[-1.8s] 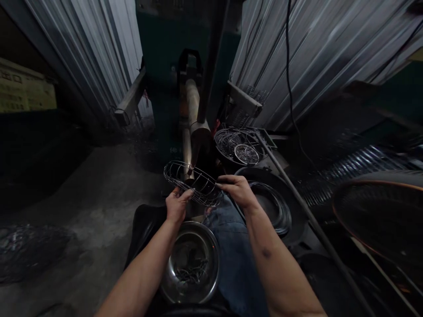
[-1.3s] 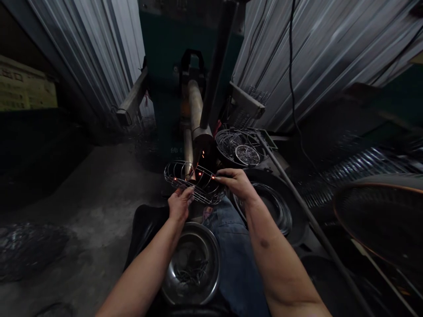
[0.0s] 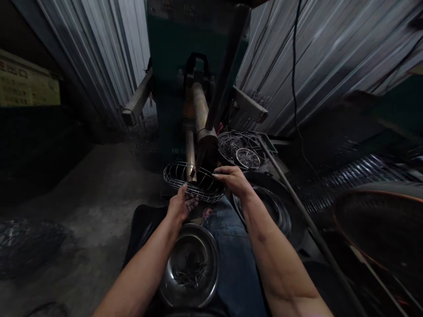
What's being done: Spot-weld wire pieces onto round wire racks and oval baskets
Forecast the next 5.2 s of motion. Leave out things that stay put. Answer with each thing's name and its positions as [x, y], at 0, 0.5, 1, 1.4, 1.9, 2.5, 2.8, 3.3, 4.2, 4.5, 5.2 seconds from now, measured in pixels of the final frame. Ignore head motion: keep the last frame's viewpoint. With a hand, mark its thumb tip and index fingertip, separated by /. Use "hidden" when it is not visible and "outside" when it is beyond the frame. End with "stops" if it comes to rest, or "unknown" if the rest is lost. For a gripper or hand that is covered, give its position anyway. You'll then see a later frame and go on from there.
small orange-handled tool: hidden [188, 176] [186, 177] [185, 176] [181, 175] [181, 196] [189, 192] [183, 187] [181, 188] [179, 189] [175, 190]
left hand: [185, 184]/[190, 192] [194, 178]/[195, 175] [193, 176]/[190, 182] [194, 175]/[190, 180] [187, 175]/[188, 175] [187, 200]/[185, 187] [196, 199]/[192, 185] [193, 195]/[187, 180] [197, 197]/[187, 182] [199, 196]/[186, 183] [197, 193]/[187, 186]
right hand: [212, 176]/[212, 175] [211, 183]/[211, 182] [209, 183]/[209, 183] [209, 182]/[210, 182] [212, 183]/[212, 181] [223, 196]/[220, 189] [222, 202]/[222, 197] [215, 190]/[215, 186] [215, 183]/[214, 179] stops

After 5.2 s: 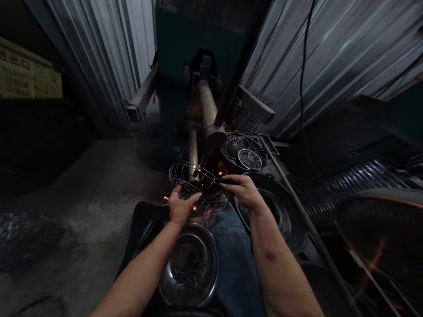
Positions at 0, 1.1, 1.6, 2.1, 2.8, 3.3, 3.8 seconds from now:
oval wire basket: [196, 184] [197, 185] [194, 183] [196, 184] [194, 183] [193, 190] [188, 195]
left hand: [200, 192]/[189, 185] [198, 191]/[188, 185] [194, 187]/[185, 186] [192, 188]/[189, 190] [192, 187]/[185, 189] [188, 193]/[185, 195] [182, 201]/[180, 202]
right hand: [220, 185]/[219, 182] [223, 188]/[222, 186] [211, 173]/[210, 173] [217, 178]/[215, 176] [218, 179]/[218, 176] [217, 196]/[217, 188] [202, 207]/[210, 208]

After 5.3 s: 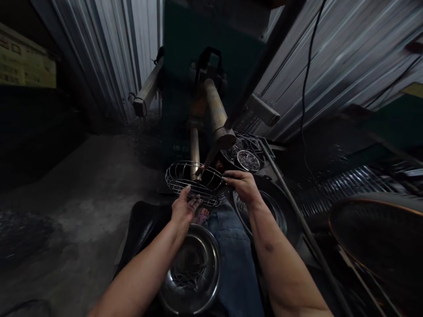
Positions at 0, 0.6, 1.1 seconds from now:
right hand: [222, 180]/[222, 176] [216, 173]/[215, 171] [229, 181]/[228, 175]

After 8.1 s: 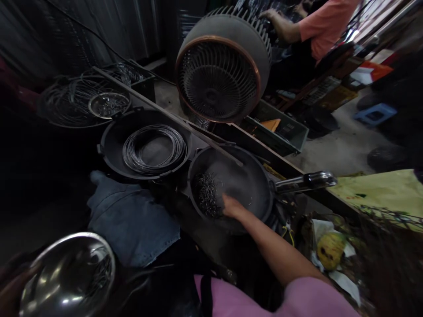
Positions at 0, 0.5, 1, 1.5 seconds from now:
steel bowl with short wire pieces: hidden [74, 292] [127, 245] [174, 204]
handful of short wire pieces: [213, 199] [213, 199] [206, 193] [219, 197]
right hand: [222, 214]/[216, 196] [213, 213]/[204, 190] [210, 210]/[199, 202] [221, 205]/[215, 195]

